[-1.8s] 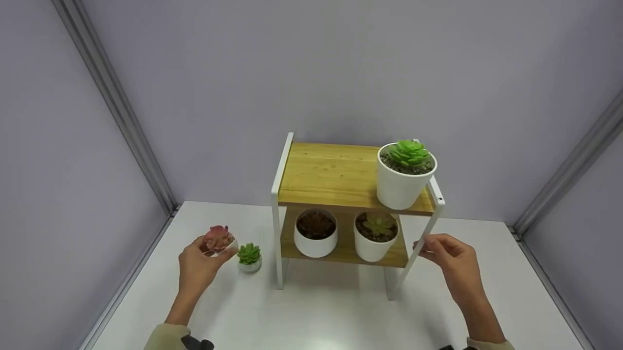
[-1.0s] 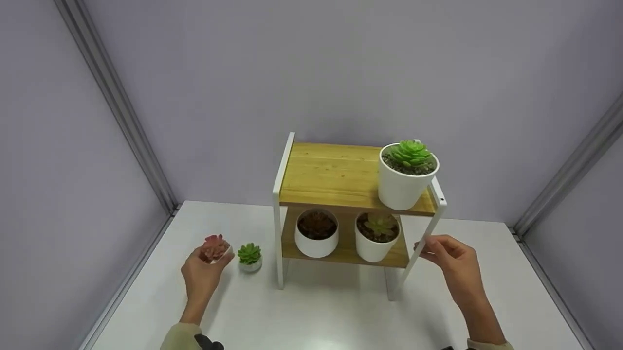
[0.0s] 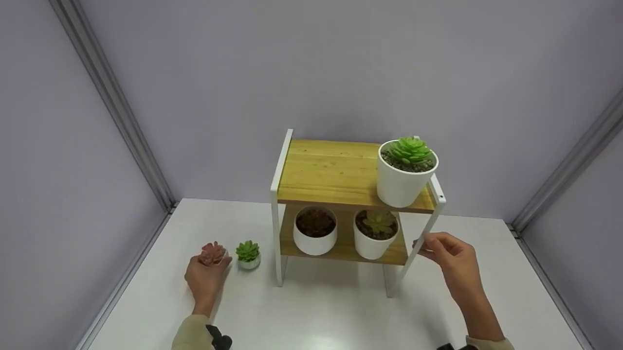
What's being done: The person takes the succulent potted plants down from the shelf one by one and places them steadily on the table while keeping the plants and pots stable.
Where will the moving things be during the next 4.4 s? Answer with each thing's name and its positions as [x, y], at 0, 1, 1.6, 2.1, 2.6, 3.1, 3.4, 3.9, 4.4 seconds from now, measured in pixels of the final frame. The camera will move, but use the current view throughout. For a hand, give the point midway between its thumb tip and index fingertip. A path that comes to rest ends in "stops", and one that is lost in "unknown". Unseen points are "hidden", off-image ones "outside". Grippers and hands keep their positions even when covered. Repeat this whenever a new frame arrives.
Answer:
left hand: [221, 254] [227, 250] [227, 251] [226, 252] [222, 256] [219, 262] [213, 262] [216, 251] [236, 241]

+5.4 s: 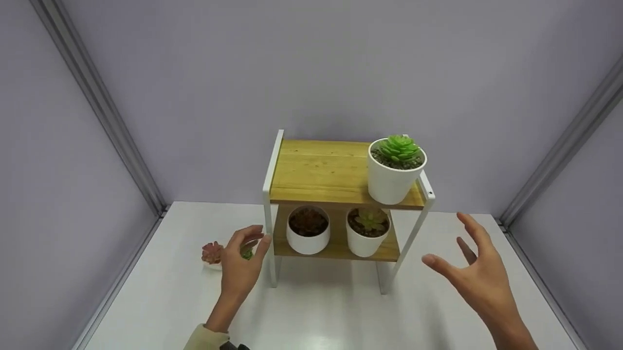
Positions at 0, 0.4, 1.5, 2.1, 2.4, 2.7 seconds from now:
right hand: [440, 231] [439, 225] [420, 187] [411, 173] [405, 167] [397, 163]

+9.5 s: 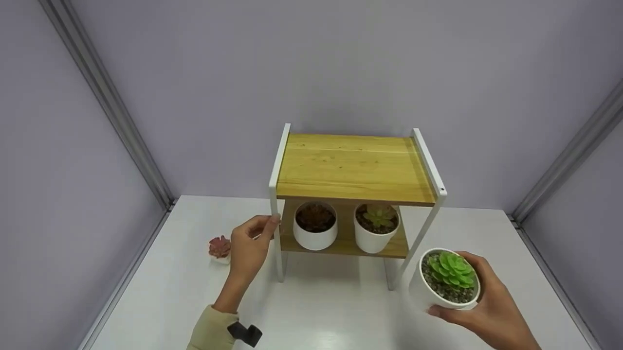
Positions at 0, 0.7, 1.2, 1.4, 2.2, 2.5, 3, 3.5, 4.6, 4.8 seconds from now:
bright green succulent in large round white pot: [445, 280] [467, 270] [470, 262] [472, 258] [456, 247] [451, 245] [446, 244] [441, 246] [433, 248] [433, 248]
right hand: [439, 276] [464, 268] [469, 259] [470, 254] [455, 244] [450, 241] [444, 240] [439, 243] [430, 244] [430, 244]

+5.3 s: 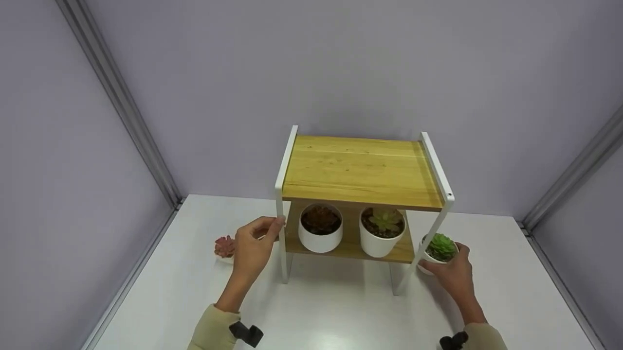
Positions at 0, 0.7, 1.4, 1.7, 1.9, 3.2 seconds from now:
right hand: [436, 250] [436, 249] [438, 250] [439, 250] [443, 250] [448, 255]

